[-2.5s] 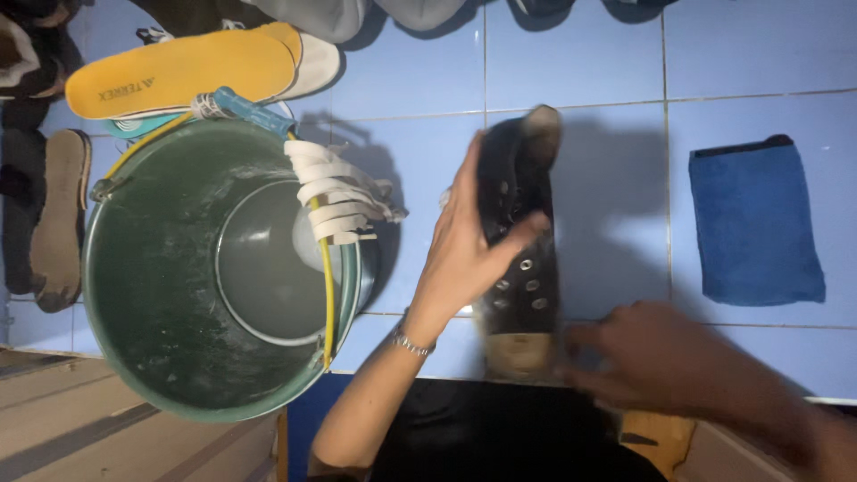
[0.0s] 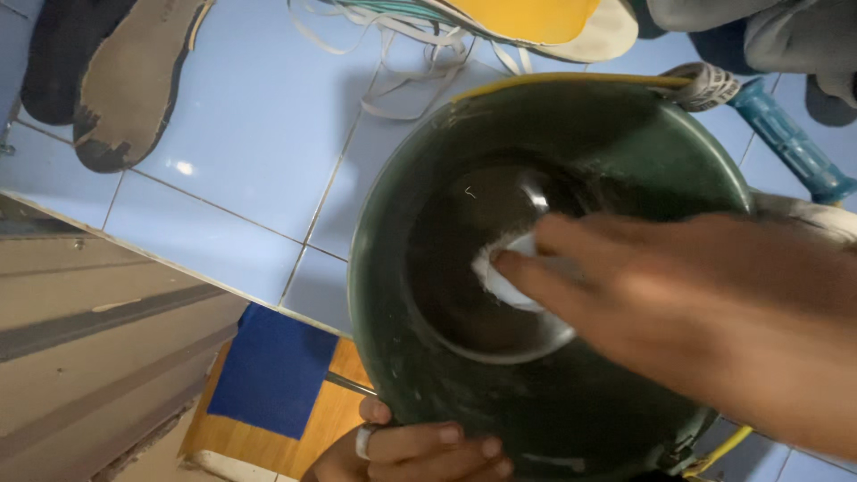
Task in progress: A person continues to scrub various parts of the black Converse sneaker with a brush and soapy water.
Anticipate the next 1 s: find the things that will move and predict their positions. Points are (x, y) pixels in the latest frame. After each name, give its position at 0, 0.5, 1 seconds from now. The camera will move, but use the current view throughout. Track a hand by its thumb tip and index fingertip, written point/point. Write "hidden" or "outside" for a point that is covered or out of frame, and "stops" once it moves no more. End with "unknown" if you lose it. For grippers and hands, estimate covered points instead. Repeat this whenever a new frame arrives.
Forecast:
white scrub brush: (520, 272) (517, 289) (531, 305)
left hand: (467, 468)/(505, 470) outside/(510, 476) outside/(498, 481)
right hand: (608, 318)/(509, 266) (655, 349)/(496, 278) (570, 349)/(496, 325)

